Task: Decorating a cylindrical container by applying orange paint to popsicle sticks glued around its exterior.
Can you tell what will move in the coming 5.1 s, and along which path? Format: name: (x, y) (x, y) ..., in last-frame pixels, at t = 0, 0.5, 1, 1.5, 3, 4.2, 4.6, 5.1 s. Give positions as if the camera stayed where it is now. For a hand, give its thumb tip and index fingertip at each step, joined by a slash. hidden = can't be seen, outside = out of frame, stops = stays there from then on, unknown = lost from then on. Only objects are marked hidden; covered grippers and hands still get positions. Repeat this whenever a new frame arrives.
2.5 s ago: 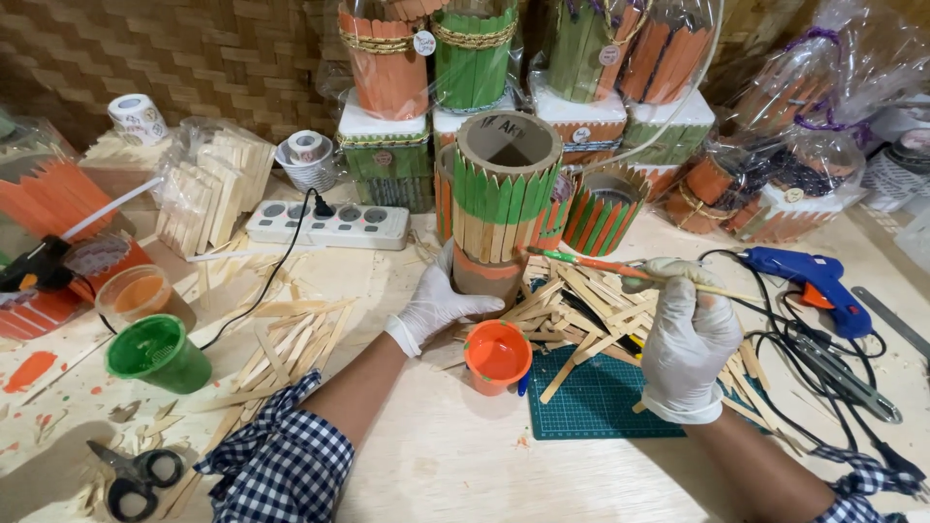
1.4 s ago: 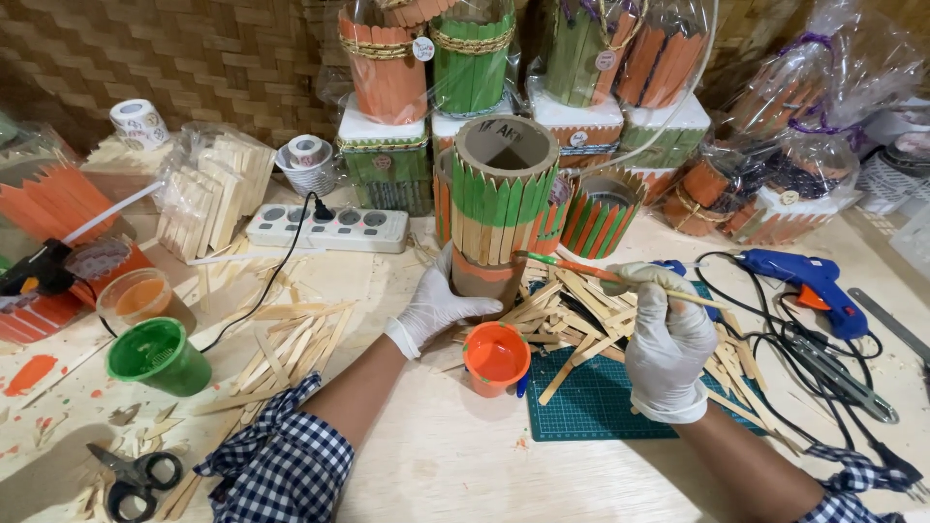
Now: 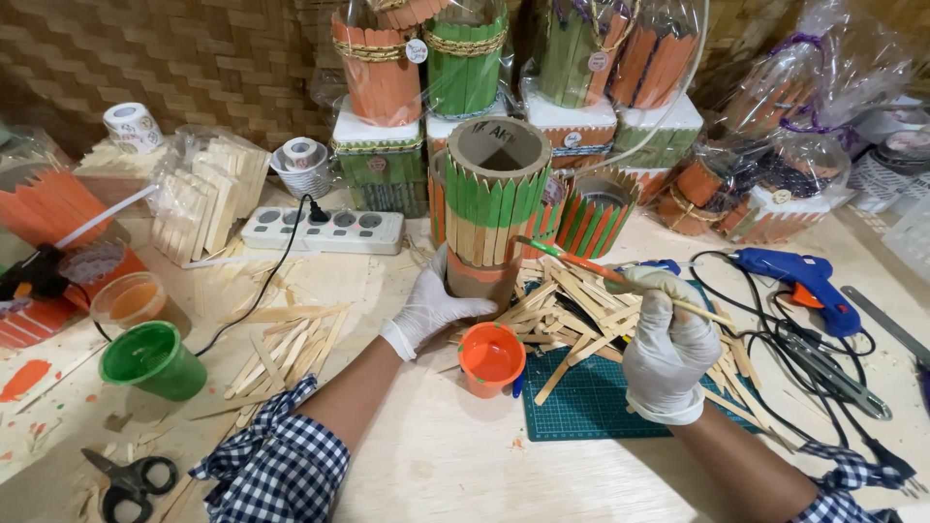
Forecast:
paint-stained wooden paintbrush: (616, 279) (619, 283) (619, 288) (627, 288) (621, 284) (635, 296) (606, 326) (572, 325)
right hand: (657, 291)/(636, 287) (644, 290)/(628, 286) (652, 299)/(636, 296) (669, 304)/(647, 295) (659, 296)/(638, 293) (665, 299)/(643, 295) (629, 320)/(615, 318) (567, 327)/(558, 325)

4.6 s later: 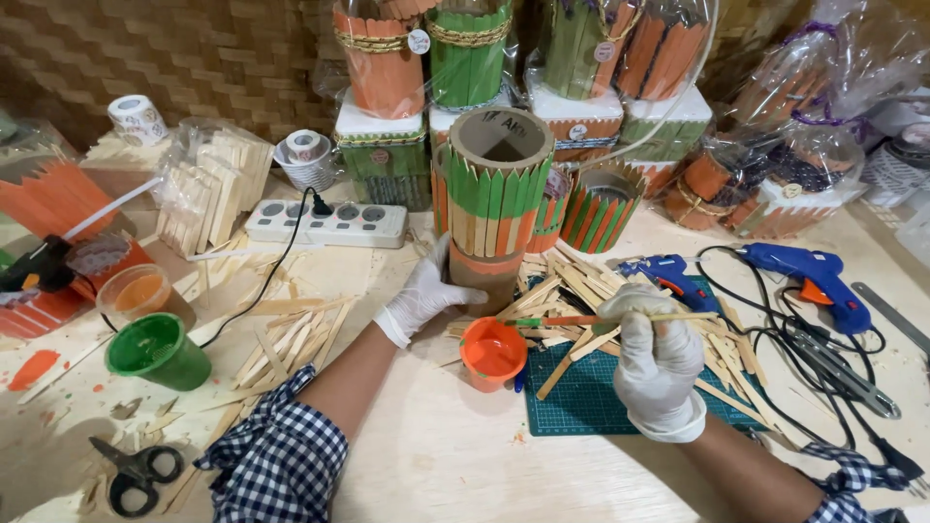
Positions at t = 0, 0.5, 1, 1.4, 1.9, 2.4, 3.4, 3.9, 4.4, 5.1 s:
paint-stained wooden paintbrush: (607, 320) (573, 318) (596, 296) (639, 263) (625, 256) (609, 261) (608, 267) (607, 262) (614, 269) (629, 269)
right hand: (630, 313)/(616, 312) (568, 321)/(558, 318) (626, 280)/(605, 291) (668, 253)/(648, 258) (643, 259)/(625, 256) (618, 261)/(601, 257) (617, 271)/(599, 266) (624, 272)/(604, 262) (628, 276)/(609, 267) (651, 284)/(624, 269)

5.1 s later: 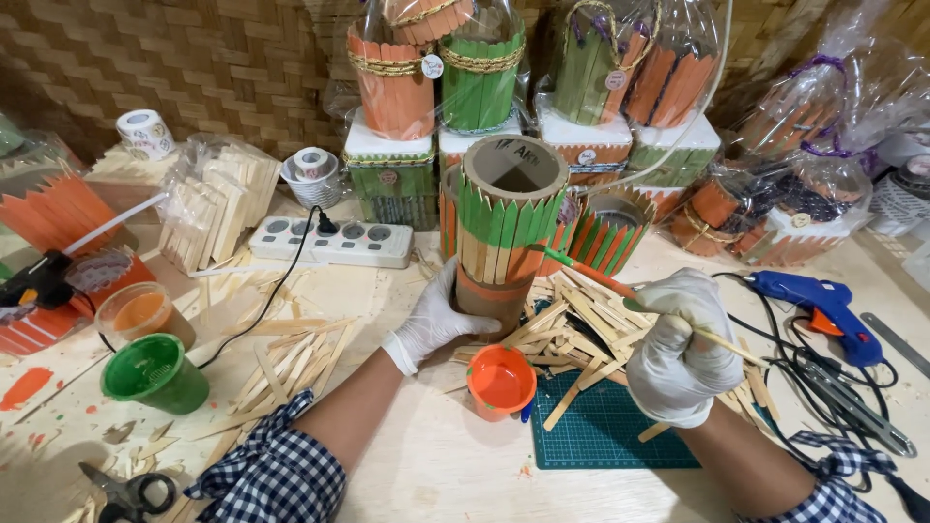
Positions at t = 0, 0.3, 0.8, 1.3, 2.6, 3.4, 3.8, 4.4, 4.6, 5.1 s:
paint-stained wooden paintbrush: (648, 304) (650, 310) (659, 309) (707, 325) (581, 341) (574, 329) (582, 329) (634, 296) (638, 295) (635, 307)
left hand: (515, 335)/(489, 252) (513, 334)/(489, 253) (513, 334)/(489, 253) (515, 329)/(468, 248) (514, 342)/(497, 275) (515, 331)/(481, 260) (514, 330)/(486, 263) (499, 324)/(483, 260) (508, 335)/(481, 262) (511, 334)/(485, 264)
right hand: (673, 322)/(643, 303) (677, 322)/(649, 306) (684, 318)/(653, 302) (752, 334)/(738, 320) (588, 319)/(572, 335) (578, 311)/(564, 330) (579, 316)/(566, 331) (652, 283)/(628, 293) (662, 281)/(639, 287) (649, 308)/(626, 303)

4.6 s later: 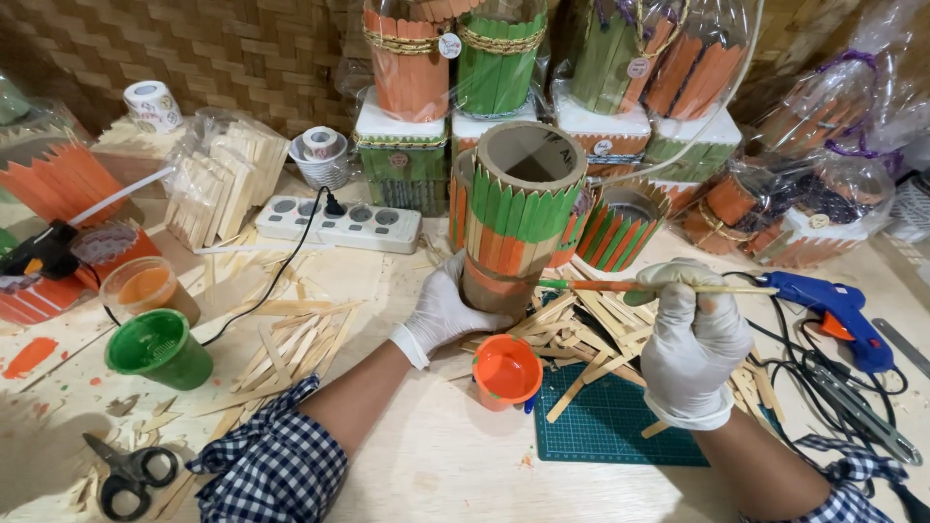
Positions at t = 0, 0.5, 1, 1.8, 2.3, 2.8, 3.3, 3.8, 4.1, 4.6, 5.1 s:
paint-stained wooden paintbrush: (651, 288) (648, 299) (636, 303) (630, 309) (640, 310) (641, 316) (641, 321) (629, 324) (631, 321) (615, 330) (643, 323)
right hand: (677, 275)/(652, 280) (663, 301)/(638, 295) (643, 311)/(627, 299) (637, 319)/(619, 308) (647, 319)/(627, 307) (651, 331)/(626, 315) (656, 340)/(631, 320) (637, 351)/(618, 327) (640, 346)/(621, 321) (617, 339)/(599, 325) (656, 354)/(631, 325)

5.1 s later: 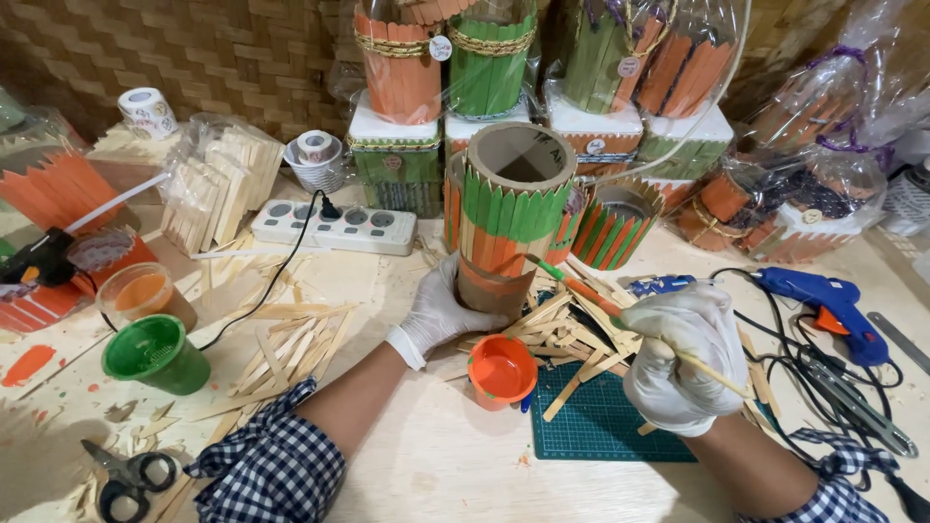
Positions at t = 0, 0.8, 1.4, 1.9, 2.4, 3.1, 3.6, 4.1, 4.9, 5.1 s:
paint-stained wooden paintbrush: (636, 321) (614, 322) (625, 320) (626, 318) (624, 319) (642, 321) (643, 322) (641, 317) (658, 302) (642, 308)
left hand: (511, 321)/(488, 256) (506, 317)/(485, 252) (507, 318)/(487, 254) (507, 317)/(487, 253) (507, 316)/(485, 253) (506, 317)/(486, 253) (508, 317)/(487, 255) (508, 318)/(487, 251) (511, 316)/(470, 248) (511, 316)/(470, 250)
right hand: (650, 352)/(626, 323) (632, 332)/(617, 330) (637, 341)/(625, 323) (643, 339)/(628, 323) (642, 333)/(630, 321) (661, 339)/(645, 328) (665, 341)/(675, 340) (664, 341)/(663, 334) (686, 309)/(716, 310) (670, 318)/(707, 332)

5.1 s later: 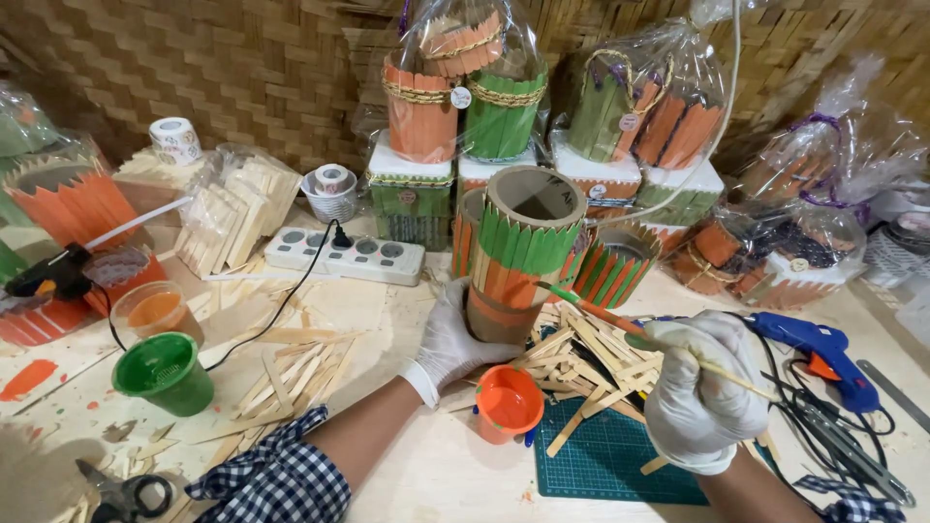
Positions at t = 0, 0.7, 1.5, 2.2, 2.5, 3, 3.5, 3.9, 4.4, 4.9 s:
paint-stained wooden paintbrush: (655, 338) (647, 347) (648, 344) (614, 371) (580, 366) (563, 365) (590, 371) (623, 370) (642, 329) (655, 346)
left hand: (521, 347)/(480, 282) (520, 346)/(479, 282) (522, 345)/(482, 283) (516, 344)/(489, 283) (512, 346)/(496, 281) (521, 352)/(487, 281) (519, 352)/(484, 284) (518, 352)/(490, 283) (491, 294)/(502, 280) (520, 352)/(488, 283)
right hand: (680, 350)/(719, 360) (662, 361)/(674, 363) (663, 359)/(659, 330) (635, 363)/(611, 366) (598, 355)/(574, 361) (574, 358)/(558, 365) (603, 364)/(587, 367) (640, 365)/(645, 355) (673, 303)/(652, 328) (681, 355)/(706, 348)

